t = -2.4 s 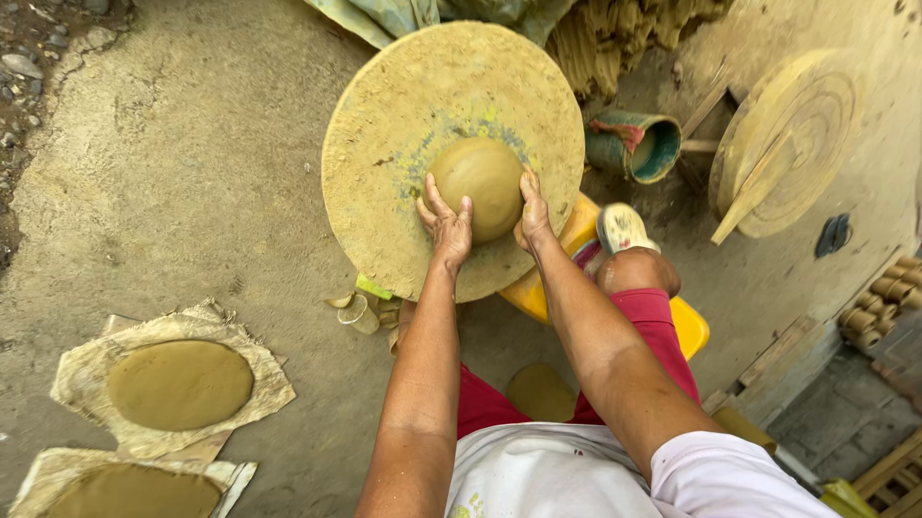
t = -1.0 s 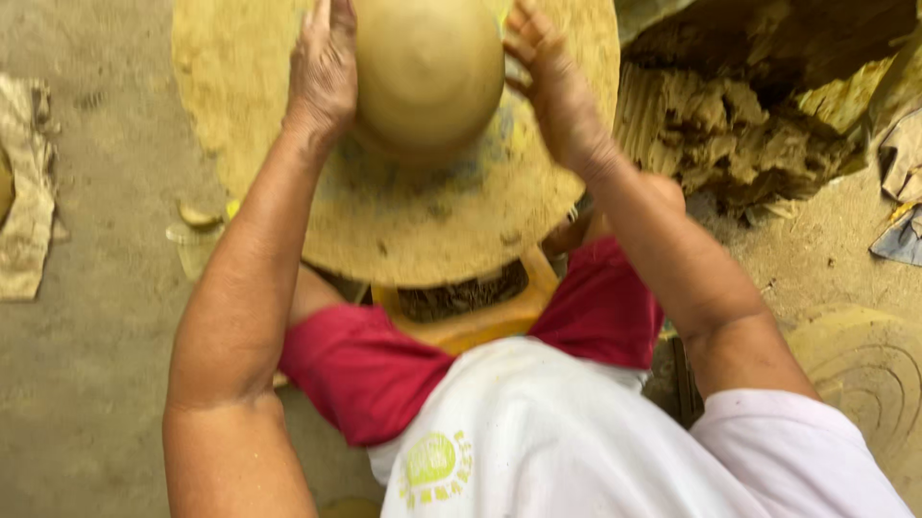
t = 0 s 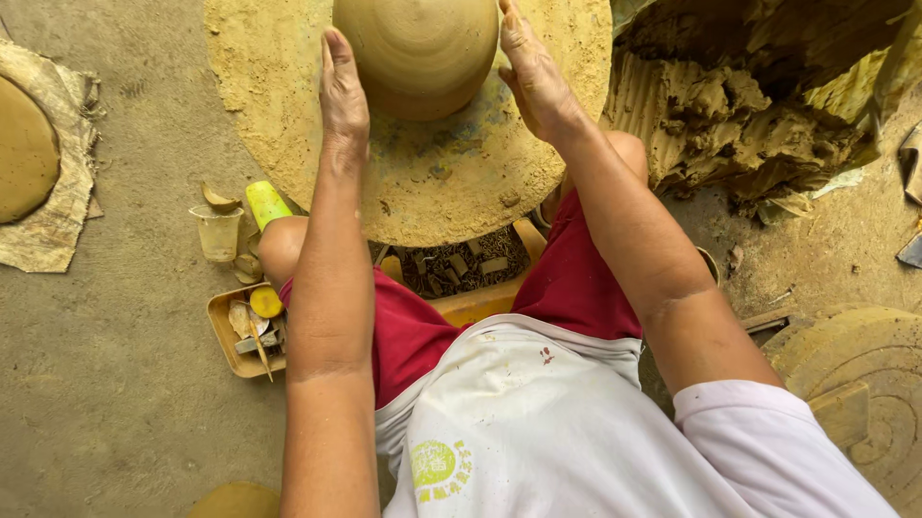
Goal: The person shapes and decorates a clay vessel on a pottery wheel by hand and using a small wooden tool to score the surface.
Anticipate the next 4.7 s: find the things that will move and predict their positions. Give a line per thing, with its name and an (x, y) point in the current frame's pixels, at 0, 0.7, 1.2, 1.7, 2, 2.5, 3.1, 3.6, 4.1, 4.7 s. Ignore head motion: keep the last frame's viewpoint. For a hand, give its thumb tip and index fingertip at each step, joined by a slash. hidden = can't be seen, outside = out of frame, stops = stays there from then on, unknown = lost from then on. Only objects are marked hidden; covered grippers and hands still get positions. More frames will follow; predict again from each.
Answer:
rounded clay vessel: (416, 40) (410, 53) (435, 70) stops
round clay-covered pottery wheel: (408, 72) (408, 72) (415, 77) (378, 88) (433, 123) (433, 123) (433, 123) (433, 123) (433, 123) (426, 112)
left hand: (329, 36)/(320, 18) (343, 63)/(312, 26) (344, 134)/(277, 95) (325, 176)/(259, 109) (226, 156)/(220, 161) (198, 306)/(206, 316) (360, 302)/(359, 303) (341, 234)/(317, 235) (306, 250)/(302, 247) (219, 349)/(175, 349)

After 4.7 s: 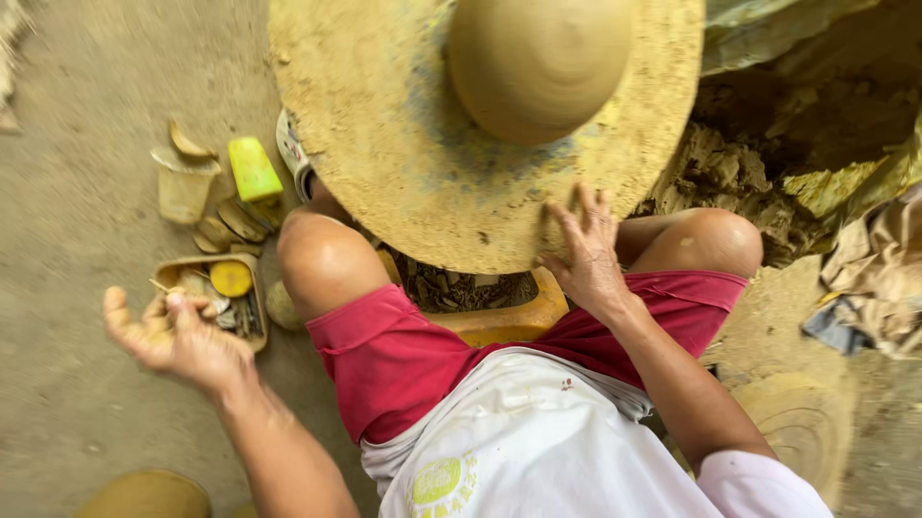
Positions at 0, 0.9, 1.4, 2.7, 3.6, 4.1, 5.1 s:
rounded clay vessel: (539, 60) (539, 60) (539, 60) (514, 53) (525, 55) (520, 51) (527, 57)
round clay-covered pottery wheel: (487, 89) (524, 114) (473, 81) (485, 82) stops
thin wooden scoring stick: (161, 286) (642, 230) (596, 114) (575, 43) (571, 116) (584, 45) (577, 108)
left hand: (188, 298)/(128, 291) (494, 166)/(462, 78) (421, 145)/(355, 51) (491, 129)/(467, 13) stops
right hand: (539, 256)/(547, 206) (656, 224)/(656, 225) (600, 131)/(604, 112) (580, 67)/(581, 56) (577, 140)/(576, 129) (590, 65)/(592, 57) (588, 124)/(584, 115)

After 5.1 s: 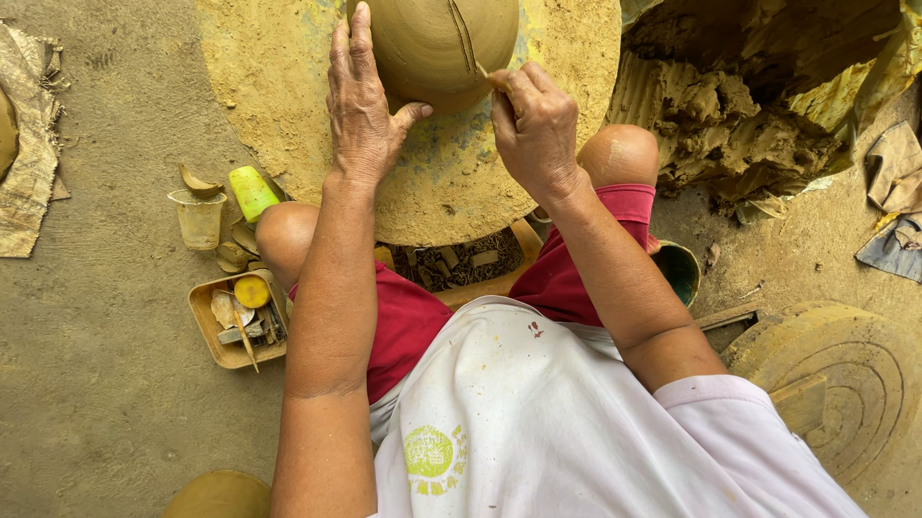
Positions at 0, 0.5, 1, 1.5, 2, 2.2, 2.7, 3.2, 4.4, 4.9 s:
round clay-covered pottery wheel: (411, 75) (411, 75) (411, 75) (411, 75) (411, 75) (411, 75) (411, 75) (417, 74) (426, 93) (426, 93)
thin wooden scoring stick: (484, 73) (454, 19) (464, 47) (475, 83) (476, 16) (471, 14) (579, 21) (574, 36) (528, 73) (466, 41)
left hand: (428, 112)/(362, 12) (431, 111)/(361, 12) (430, 112)/(361, 12) (443, 115)/(365, 10) (444, 113)/(377, 9) (446, 112)/(379, 10) (365, 135)/(289, 49) (354, 136)/(281, 65) (454, 129)/(368, 26) (452, 125)/(371, 22)
right hand: (500, 86)/(492, 78) (466, 36)/(461, 29) (478, 68)/(472, 61) (484, 105)/(482, 90) (490, 27)/(485, 22) (483, 29)/(480, 21) (589, 41)/(588, 28) (577, 57)/(571, 59) (529, 80)/(526, 84) (470, 62)/(467, 56)

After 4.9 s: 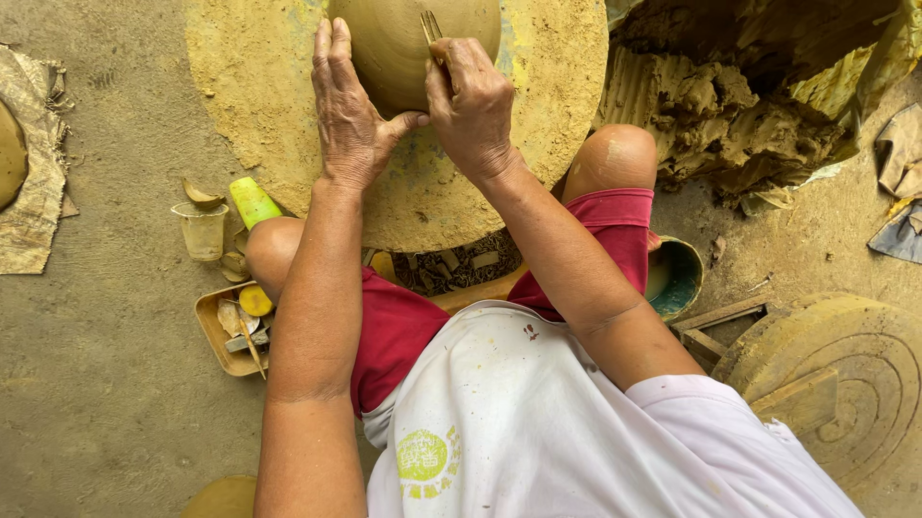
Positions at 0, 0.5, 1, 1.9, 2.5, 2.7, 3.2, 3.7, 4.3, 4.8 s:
rounded clay vessel: (409, 37) (408, 42) (411, 45) (415, 49) (340, 39) stops
thin wooden scoring stick: (431, 37) (427, 35) (434, 61) (441, 95) (417, 145) (328, 212) (232, 283) hidden hidden hidden
left hand: (429, 123)/(338, 24) (429, 122)/(341, 28) (428, 119)/(341, 29) (428, 120)/(340, 29) (400, 144)/(402, 117) (258, 252)/(287, 239) (236, 294)/(235, 290) (239, 287)/(252, 289) (216, 326)/(216, 329) (17, 269)/(10, 255)
right hand: (436, 58)/(433, 52) (434, 52)/(430, 49) (441, 78)/(439, 77) (448, 117)/(450, 116) (432, 161)/(444, 131) (358, 242)/(348, 203) (571, 155)/(577, 130) (672, 201)/(670, 188) (637, 231)/(638, 218) (597, 235)/(598, 224)

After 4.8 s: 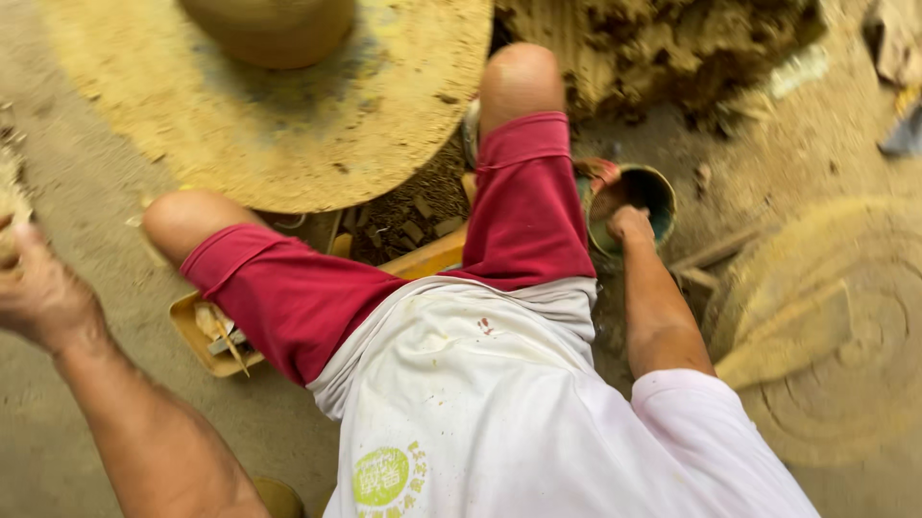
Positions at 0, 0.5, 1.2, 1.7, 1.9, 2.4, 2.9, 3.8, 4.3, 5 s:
left hand: (32, 244)/(26, 232) (198, 97)/(182, 78) (225, 86)/(197, 68) (223, 82)/(193, 62) (228, 80)/(197, 64) (229, 80)/(201, 63) (251, 104)/(218, 91) (267, 113)/(230, 89) (265, 114)/(225, 81) (277, 180)/(202, 90)
right hand: (585, 205)/(587, 196) (609, 237)/(613, 236) outside unknown

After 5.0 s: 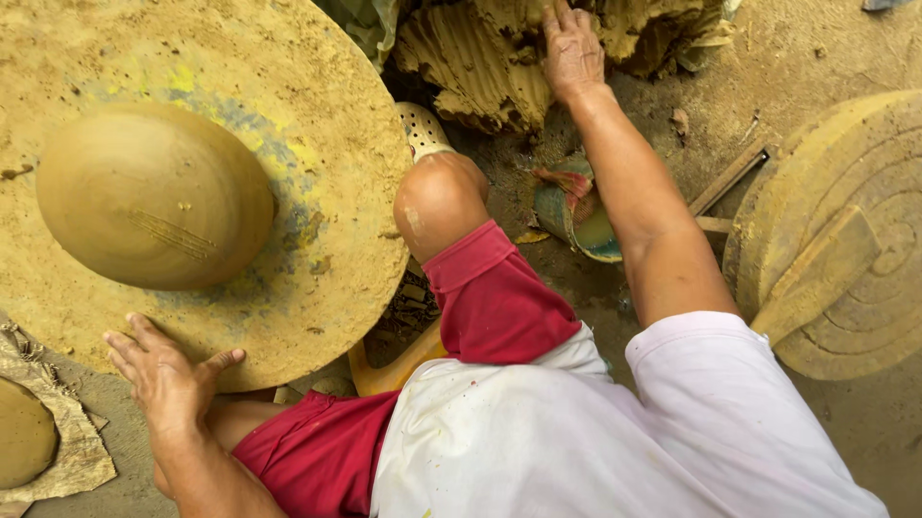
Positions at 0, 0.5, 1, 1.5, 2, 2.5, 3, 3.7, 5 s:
small lump of clay: hidden hidden (488, 125) (284, 369) (110, 381) (116, 376) (142, 377) (147, 372) (158, 389)
left hand: (244, 354)/(126, 316) (243, 355)/(128, 314) (226, 330)/(117, 323) (299, 415)/(210, 372) (149, 394)/(62, 365) (161, 386)/(100, 362) (181, 379)/(115, 355) (176, 403)/(96, 378) (170, 401)/(134, 353)
right hand: (565, 42)/(552, 1) (549, 54)/(544, 39) (476, 152)/(470, 103) (304, 376)/(262, 351) (173, 361)/(106, 334) (192, 406)/(77, 373) (188, 393)/(108, 367) (201, 371)/(129, 353) (204, 392)/(142, 390)

